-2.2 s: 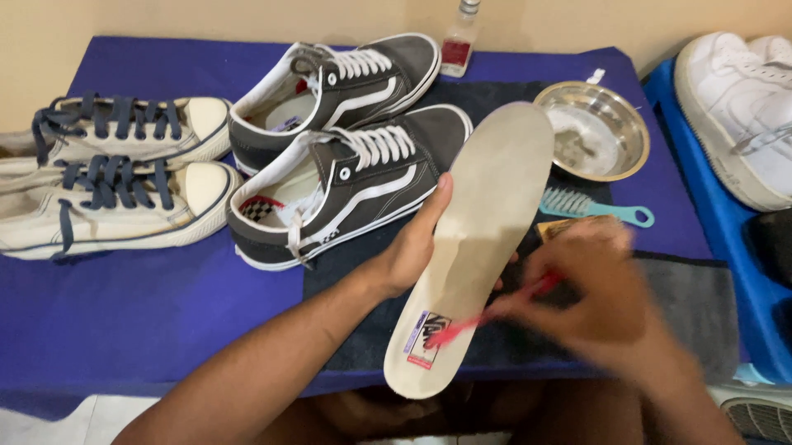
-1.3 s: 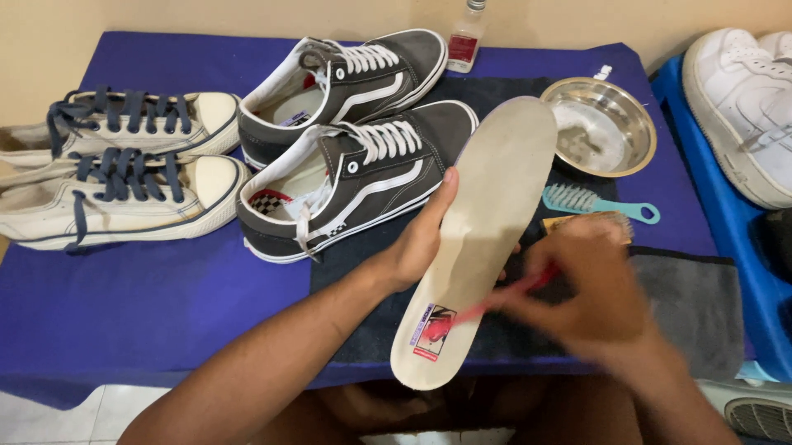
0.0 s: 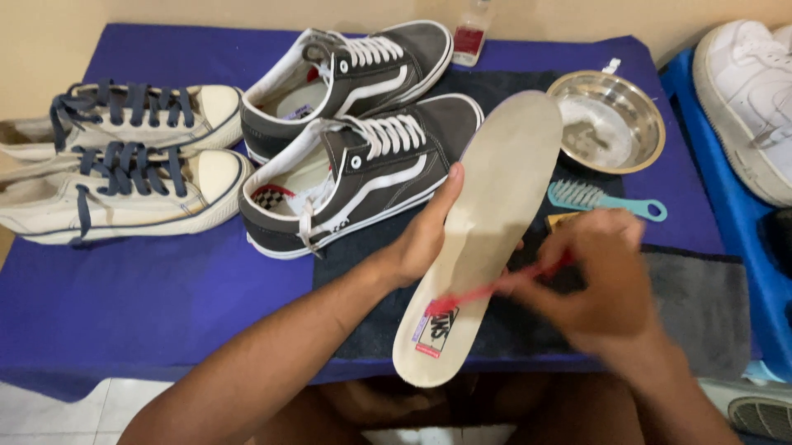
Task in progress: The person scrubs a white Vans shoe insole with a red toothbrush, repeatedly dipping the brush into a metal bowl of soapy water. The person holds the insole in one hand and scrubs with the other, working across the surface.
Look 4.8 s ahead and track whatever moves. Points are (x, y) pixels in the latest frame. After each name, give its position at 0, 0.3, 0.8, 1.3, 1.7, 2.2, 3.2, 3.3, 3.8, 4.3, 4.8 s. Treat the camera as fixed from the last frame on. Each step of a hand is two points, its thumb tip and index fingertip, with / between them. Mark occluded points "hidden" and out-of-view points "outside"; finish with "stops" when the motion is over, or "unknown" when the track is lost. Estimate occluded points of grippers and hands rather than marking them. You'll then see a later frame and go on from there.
white Vans insole: (485, 234) (484, 233) (484, 231) (470, 211) (459, 201) (458, 201) (465, 207) (469, 214) (475, 219) stops
red toothbrush: (505, 284) (506, 301) (507, 325) (536, 331) (525, 332) (539, 332) (554, 291) (583, 244) (609, 175) (613, 168) (600, 198)
left hand: (454, 166)/(523, 211) (452, 166)/(523, 220) (451, 162)/(523, 210) (420, 144)/(514, 177) (404, 144)/(497, 169) (415, 146)/(496, 170) (419, 146)/(511, 177) (424, 148)/(517, 181) (426, 145)/(519, 184) (429, 147)/(519, 188) (432, 149)/(519, 193)
right hand: (496, 290)/(548, 274) (499, 312)/(549, 284) (499, 329)/(547, 309) (540, 326)/(574, 315) (507, 338)/(555, 321) (521, 341)/(573, 321) (563, 293)/(585, 288) (607, 270)/(614, 252) (625, 190)/(621, 179) (613, 201)/(620, 177) (598, 234)/(605, 218)

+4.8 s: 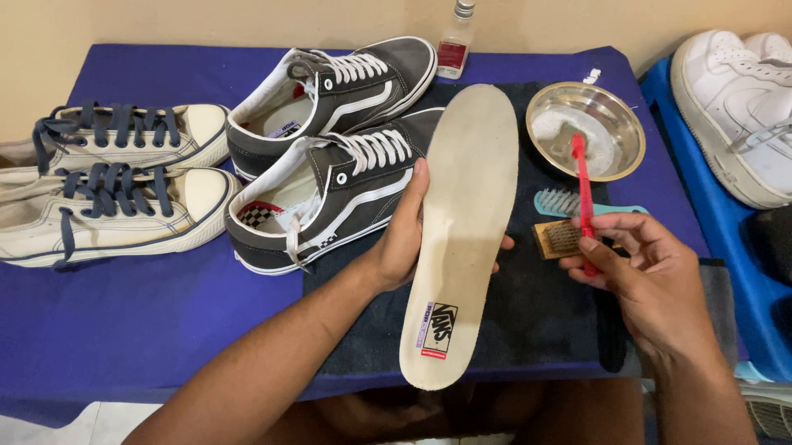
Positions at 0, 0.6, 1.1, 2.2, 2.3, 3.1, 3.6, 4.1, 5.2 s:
white Vans insole: (463, 236) (462, 235) (462, 237) (489, 238) (491, 238) (493, 243) (491, 242) (494, 243) (479, 231)
red toothbrush: (585, 205) (582, 209) (583, 210) (540, 282) (537, 267) (542, 256) (521, 278) (595, 355) (533, 259)
left hand: (418, 163)/(505, 202) (418, 161)/(507, 201) (415, 161)/(510, 212) (458, 163)/(532, 227) (459, 166)/(527, 210) (459, 170)/(538, 215) (453, 170)/(531, 216) (466, 173)/(527, 217) (444, 154)/(535, 230)
right hand: (585, 241)/(591, 225) (582, 248)/(588, 231) (581, 250)/(588, 235) (577, 286)/(562, 276) (561, 272)/(567, 264) (560, 252)/(579, 249) (529, 272)/(555, 265) (503, 249)/(536, 256) (540, 244)/(552, 270)

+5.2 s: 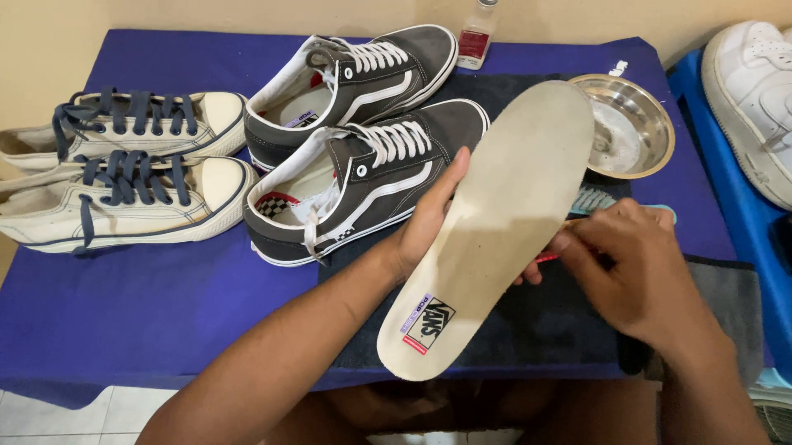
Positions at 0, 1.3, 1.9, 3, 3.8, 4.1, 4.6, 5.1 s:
red toothbrush: (548, 256) (505, 204) (529, 188) (548, 185) (527, 235) (507, 257) (498, 287) (498, 273)
left hand: (461, 147)/(553, 227) (470, 159)/(537, 239) (474, 162)/(542, 216) (471, 163)/(538, 243) (462, 160)/(535, 220) (464, 158)/(528, 182) (467, 160)/(532, 182) (470, 162)/(535, 186)
right hand: (557, 240)/(568, 267) (464, 231)/(507, 185) (490, 210)/(552, 169) (510, 190)/(570, 182) (508, 227)/(540, 250) (488, 256)/(532, 258) (460, 298)/(514, 276) (463, 287)/(510, 264)

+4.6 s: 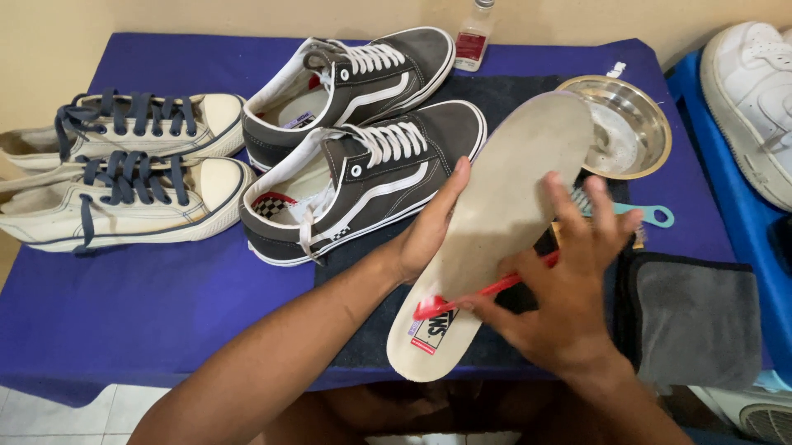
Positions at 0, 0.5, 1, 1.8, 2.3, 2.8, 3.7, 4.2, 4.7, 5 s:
white Vans insole: (489, 231) (491, 234) (490, 235) (497, 232) (494, 233) (494, 229) (493, 223) (465, 199) (487, 199) (495, 208)
red toothbrush: (495, 287) (495, 273) (498, 249) (508, 248) (491, 267) (479, 313) (522, 325) (548, 341) (584, 251) (610, 167)
left hand: (466, 160)/(531, 183) (469, 163)/(534, 187) (467, 164)/(530, 174) (469, 160)/(519, 167) (473, 164)/(525, 168) (471, 158)/(541, 191) (452, 154)/(535, 212) (411, 129)/(514, 168) (443, 148)/(530, 178) (460, 161)/(541, 205)
right hand: (457, 298)/(512, 276) (460, 287)/(508, 264) (470, 268)/(500, 235) (477, 251)/(526, 242) (458, 287)/(496, 260) (443, 328)/(485, 299) (508, 323)/(549, 327) (542, 337)/(566, 338) (575, 251)/(600, 242) (601, 174)/(630, 165)

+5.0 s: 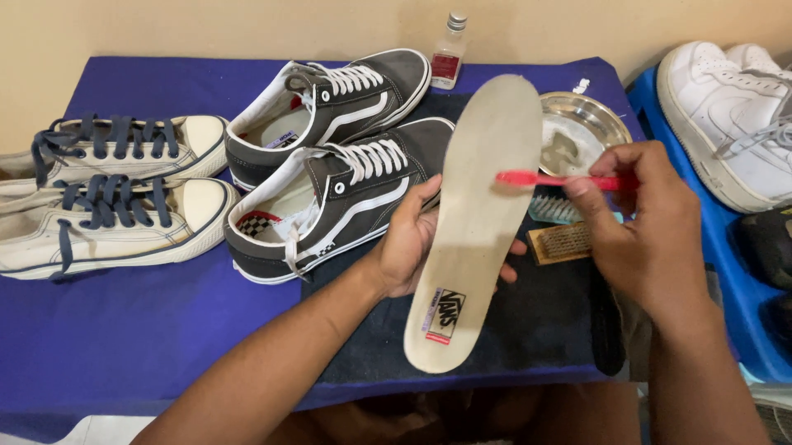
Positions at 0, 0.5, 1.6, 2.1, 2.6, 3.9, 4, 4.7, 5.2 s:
white Vans insole: (476, 222) (475, 222) (487, 241) (482, 248) (485, 247) (484, 231) stops
red toothbrush: (582, 182) (604, 182) (566, 178) (567, 191) (561, 192) (535, 227) (545, 219) (526, 249) (500, 282)
left hand: (442, 179)/(520, 219) (446, 177)/(513, 213) (467, 193)/(524, 254) (474, 199)/(526, 260) (476, 202)/(520, 250) (451, 180)/(518, 234) (455, 184)/(519, 242) (467, 194)/(518, 245) (457, 190)/(508, 229)
right hand: (574, 188)/(599, 179) (614, 190)/(613, 178) (505, 213)/(549, 180) (517, 229)/(545, 203) (500, 232)/(526, 218) (512, 223)/(537, 229) (531, 215)/(551, 220) (506, 241)/(517, 240) (472, 293)/(489, 289)

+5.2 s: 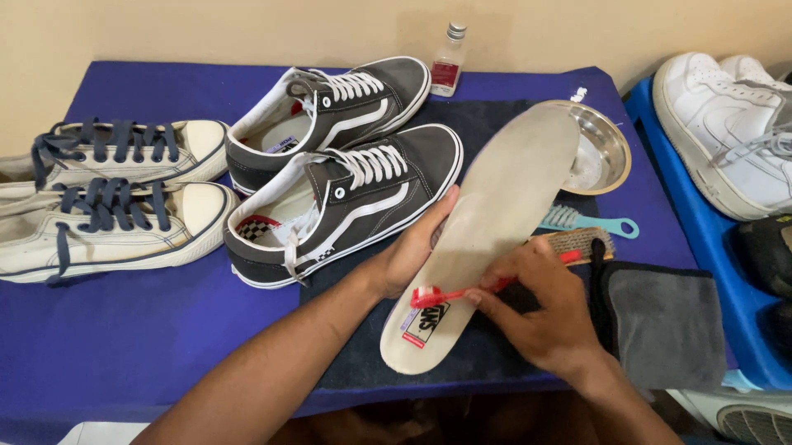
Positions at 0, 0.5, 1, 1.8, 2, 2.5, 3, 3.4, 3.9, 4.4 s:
white Vans insole: (484, 232) (478, 228) (479, 225) (460, 188) (463, 192) (466, 193) (465, 193) (467, 198) (469, 208) (473, 210)
red toothbrush: (497, 282) (490, 290) (524, 292) (529, 322) (525, 313) (534, 305) (547, 306) (527, 309) (536, 246) (555, 243)
left hand: (455, 190)/(506, 230) (452, 185)/(503, 207) (447, 182)/(509, 239) (408, 165)/(491, 193) (413, 166)/(495, 201) (415, 166)/(497, 207) (416, 165)/(495, 208) (418, 169)/(498, 210) (425, 170)/(499, 209) (430, 173)/(503, 216)
right hand: (470, 294)/(487, 289) (447, 312)/(453, 311) (484, 297)/(496, 294) (494, 330)/(501, 327) (492, 312)/(499, 311) (501, 301)/(508, 299) (511, 305)/(516, 300) (483, 326)/(488, 318) (497, 256)/(505, 257) (514, 251)/(524, 248)

